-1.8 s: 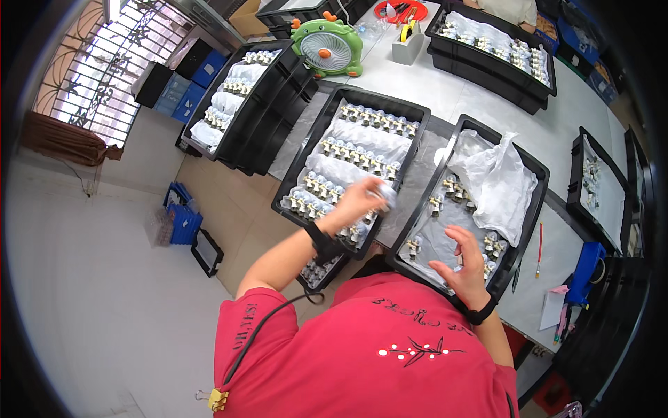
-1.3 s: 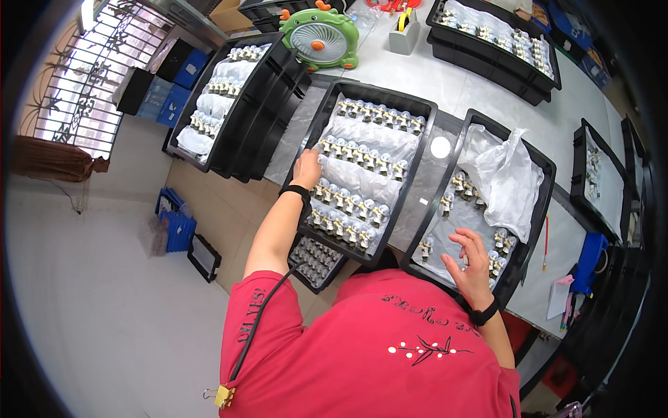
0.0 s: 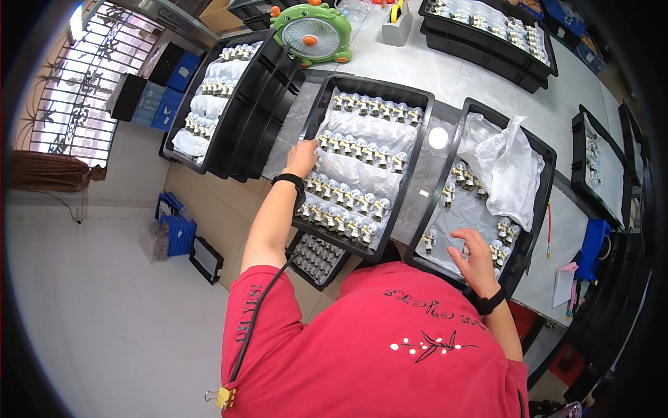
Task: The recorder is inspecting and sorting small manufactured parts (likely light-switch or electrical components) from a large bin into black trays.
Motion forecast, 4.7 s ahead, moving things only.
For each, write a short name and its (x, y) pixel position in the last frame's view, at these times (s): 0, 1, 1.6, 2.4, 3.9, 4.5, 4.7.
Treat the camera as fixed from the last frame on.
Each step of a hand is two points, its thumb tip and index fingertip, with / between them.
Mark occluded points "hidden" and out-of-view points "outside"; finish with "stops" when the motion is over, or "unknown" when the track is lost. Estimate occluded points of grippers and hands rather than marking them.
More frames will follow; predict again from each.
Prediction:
small white-haired figurine: hidden hidden (468, 262) (477, 253) (487, 260) stops
left hand: (313, 155)/(316, 146) (303, 151)/(304, 141) (397, 210)/(401, 196) (475, 262)/(483, 232) (480, 273)/(482, 223) (471, 245)/(481, 238) (472, 239)/(487, 236)
right hand: (452, 251)/(456, 237) (468, 254)/(474, 240) (469, 266)/(474, 249) (477, 255)/(477, 234) (464, 279)/(487, 237) (463, 276)/(492, 241) (462, 276)/(496, 237)

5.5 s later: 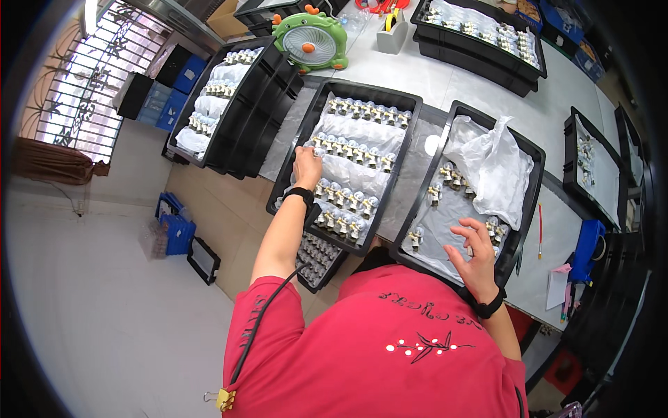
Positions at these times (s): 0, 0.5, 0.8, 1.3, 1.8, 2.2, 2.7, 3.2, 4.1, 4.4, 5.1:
small white-haired figurine: (492, 226) (492, 226) (492, 226) (492, 226) (490, 223) (469, 223) (464, 240) (464, 245) (469, 251) (469, 246) (345, 159)
left hand: (319, 158)/(313, 150) (321, 159)/(317, 152) (320, 159)/(317, 148) (315, 156)/(315, 151) (415, 239)/(422, 225) (434, 239)/(440, 220) (452, 238)/(458, 215) (454, 237)/(457, 215) (453, 236)/(460, 224) (450, 231)/(465, 215) (351, 165)/(344, 150)
right hand: (449, 249)/(455, 231) (448, 244)/(453, 230) (453, 245)/(456, 234) (477, 254)/(484, 239) (487, 234)/(496, 214) (462, 234)/(470, 213) (442, 267)/(467, 212) (443, 267)/(464, 220) (437, 273)/(478, 223) (441, 268)/(480, 223) (448, 253)/(475, 214)

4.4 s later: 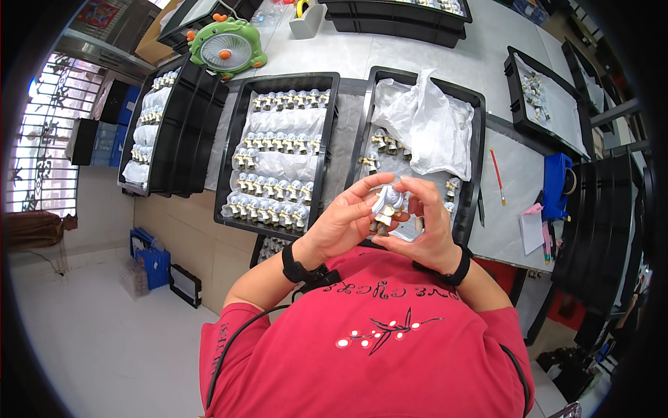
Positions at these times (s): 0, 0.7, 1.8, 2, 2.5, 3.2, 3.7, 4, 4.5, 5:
small white-haired figurine: (385, 209) (272, 153) (261, 158) stops
small white-haired figurine: (452, 187) (452, 187) (452, 187) (450, 187) (438, 183) (400, 212) (394, 214) (393, 218) (390, 217) (381, 215)
left hand: (375, 198)/(392, 178) (282, 157)/(274, 144) (266, 159)/(258, 150) (287, 155)/(279, 146) (391, 214)/(395, 199) (394, 209)/(404, 187) (394, 222)/(397, 185) (394, 220)/(393, 183) (379, 203)/(405, 197) (369, 197)/(400, 197)
right hand: (380, 239)/(404, 182) (390, 221)/(405, 174) (449, 200)/(457, 183) (448, 193)/(454, 180) (440, 186)/(445, 175) (394, 243)/(401, 187) (391, 240)/(400, 190) (390, 242)/(401, 193) (386, 241)/(403, 192) (382, 238)/(392, 195)

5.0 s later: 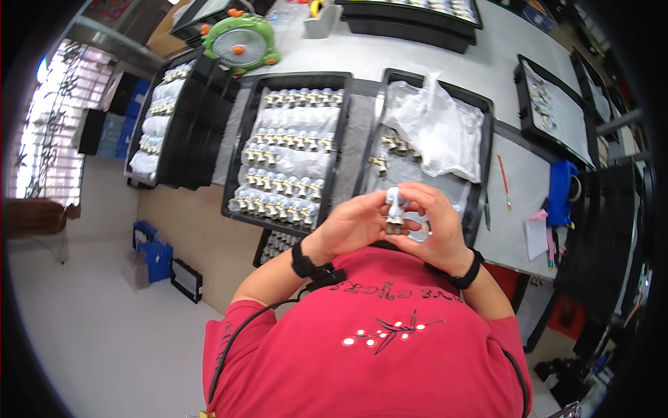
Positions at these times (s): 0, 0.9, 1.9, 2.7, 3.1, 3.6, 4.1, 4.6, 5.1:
small white-haired figurine: (395, 210) (281, 152) stops
small white-haired figurine: (380, 164) (380, 164) (383, 164) (414, 193) (411, 191) (413, 198) (423, 194) (391, 195) (287, 155)
left hand: (381, 193)/(411, 195) (290, 154)/(280, 147) (345, 187)/(348, 174) (408, 207)/(409, 171) (412, 221)/(402, 170) (398, 200)/(405, 176) (390, 186)/(408, 181) (377, 194)/(389, 178) (296, 162)/(290, 151)
right hand: (392, 235)/(405, 191) (405, 215)/(407, 196) (386, 177)/(386, 150) (402, 225)/(414, 173) (400, 224)/(412, 175) (400, 227)/(416, 177) (390, 227)/(416, 173) (395, 225)/(403, 185) (407, 208)/(410, 190)

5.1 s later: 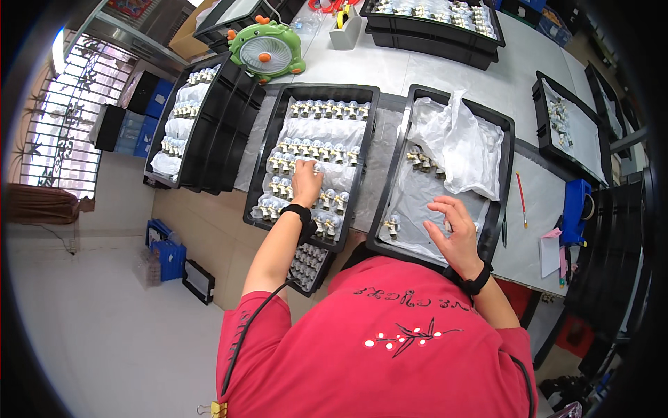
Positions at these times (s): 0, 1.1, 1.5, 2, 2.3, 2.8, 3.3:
small white-haired figurine: (314, 168) (328, 173) stops
small white-haired figurine: (392, 226) (392, 226) (394, 229) (415, 230) (432, 225) stops
left hand: (319, 173)/(314, 163) (317, 180)/(314, 173) (355, 222)/(353, 208) (411, 223)/(421, 207) (420, 220)/(429, 199) (418, 225)/(420, 197) (425, 240)/(421, 195)
right hand: (429, 225)/(434, 207) (400, 226)/(403, 208) (394, 230)/(403, 218) (419, 233)/(416, 211) (415, 254)/(429, 201) (417, 250)/(426, 200) (417, 249)/(429, 206)

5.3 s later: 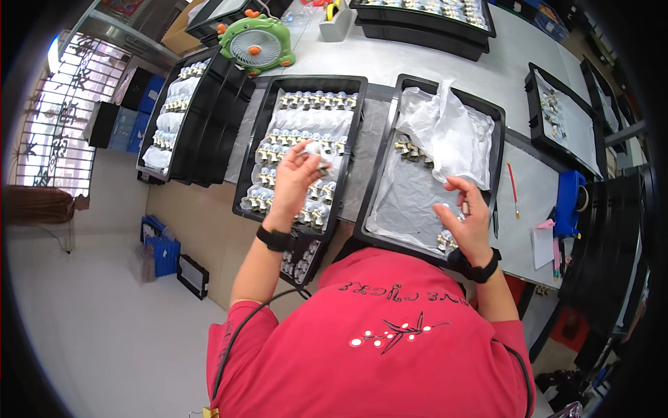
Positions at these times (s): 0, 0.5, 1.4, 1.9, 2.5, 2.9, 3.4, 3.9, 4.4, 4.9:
small white-haired figurine: (443, 213) (443, 213) (443, 213) (444, 209) (412, 209) (412, 204) (412, 206) (413, 205) (406, 207) (339, 175)
left hand: (314, 156)/(313, 143) (321, 166)/(314, 154) (324, 164)/(318, 153) (331, 162)/(323, 148) (404, 205)/(413, 193) (401, 197)/(413, 179) (402, 200)/(404, 178) (398, 199)/(409, 185) (396, 195)/(421, 192) (341, 177)/(340, 166)
right hand: (436, 209)/(451, 180) (422, 209)/(426, 195) (440, 213)/(443, 201) (443, 221)/(449, 200) (400, 225)/(409, 200) (397, 241)/(423, 181) (404, 234)/(421, 184) (402, 235)/(433, 180) (393, 238)/(424, 184) (420, 220)/(433, 188)

